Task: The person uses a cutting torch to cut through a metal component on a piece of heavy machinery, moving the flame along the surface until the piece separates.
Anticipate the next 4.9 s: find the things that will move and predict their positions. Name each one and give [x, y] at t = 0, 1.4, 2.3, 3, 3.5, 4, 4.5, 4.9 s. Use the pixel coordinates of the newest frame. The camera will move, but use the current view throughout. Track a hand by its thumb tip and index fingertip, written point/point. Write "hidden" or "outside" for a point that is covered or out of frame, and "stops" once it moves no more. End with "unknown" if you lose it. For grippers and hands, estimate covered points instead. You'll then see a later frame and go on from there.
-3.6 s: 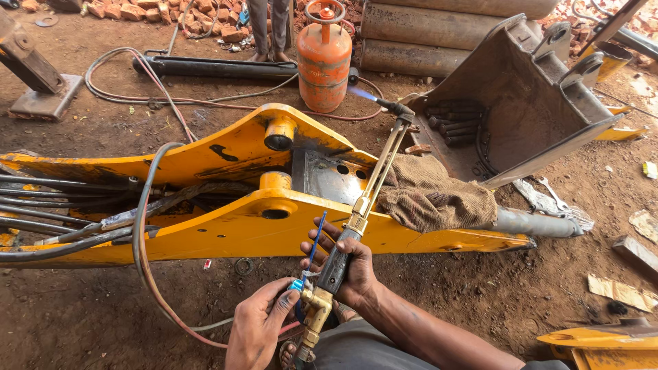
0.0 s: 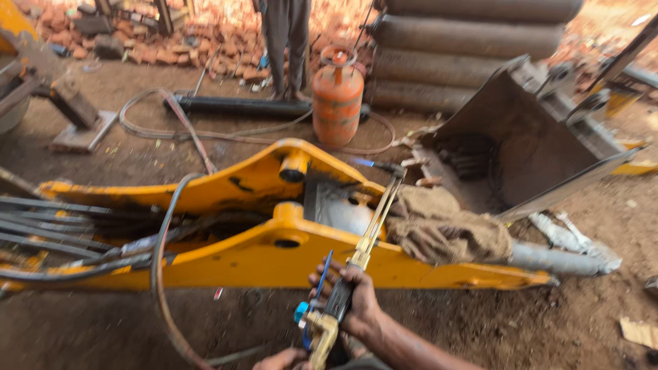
brass gas cutting torch: [355, 269] [325, 269] [322, 270] [318, 271] stops
left hand: [317, 360]/[311, 352] [286, 311]/[286, 299] [339, 362]/outside [322, 354]/[311, 356] [323, 354]/[312, 359] [324, 355]/[311, 368] [322, 350]/[309, 360] [317, 350]/[303, 364]
right hand: [343, 275]/[325, 261] [315, 267]/[308, 272] [312, 262]/[297, 269] [307, 263]/[292, 270] stops

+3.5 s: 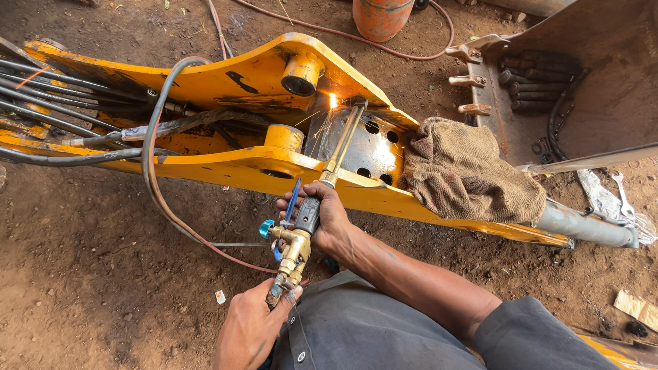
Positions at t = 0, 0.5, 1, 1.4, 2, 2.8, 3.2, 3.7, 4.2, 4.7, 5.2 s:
brass gas cutting torch: [315, 200] [316, 201] [314, 200] [312, 199] [306, 197] [305, 195] stops
left hand: [301, 287]/[292, 284] [302, 288]/[289, 292] [300, 285]/[289, 286] [295, 284]/[282, 288] [314, 184]/[287, 167] [327, 189]/[318, 169] stops
right hand: [305, 188]/[293, 193] [307, 188]/[292, 194] [307, 187]/[296, 191] [304, 185]/[295, 188] [299, 177]/[284, 183] stops

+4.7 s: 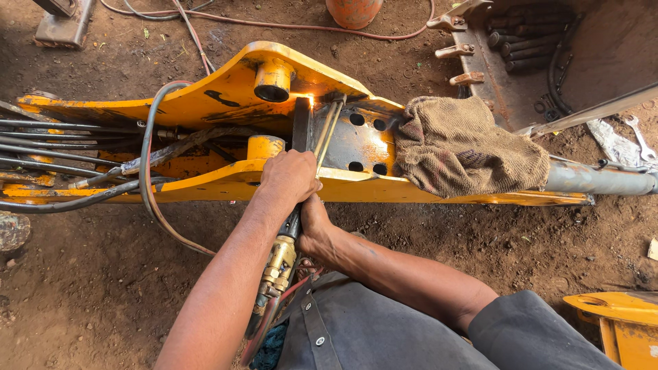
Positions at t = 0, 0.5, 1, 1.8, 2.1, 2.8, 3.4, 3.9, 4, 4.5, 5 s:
left hand: [318, 189]/[305, 173] [319, 188]/[307, 172] [319, 188]/[307, 173] [328, 185]/[319, 170] [323, 187]/[312, 174] stops

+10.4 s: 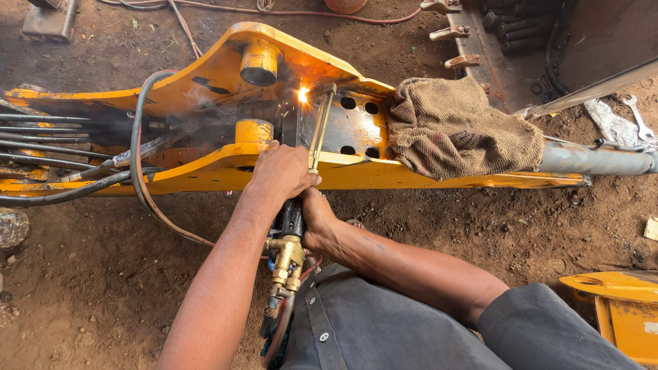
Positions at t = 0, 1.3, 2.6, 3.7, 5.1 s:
brass gas cutting torch: [298, 192] [299, 195] [300, 195] [326, 201] [325, 204]
left hand: [318, 181]/[300, 164] [319, 184]/[300, 169] [319, 185]/[301, 170] [345, 182]/[327, 176] [339, 178]/[319, 173]
right hand: [294, 185]/[281, 191] [292, 189]/[280, 194] [294, 188]/[279, 195] [317, 198]/[301, 206] [318, 194]/[302, 209]

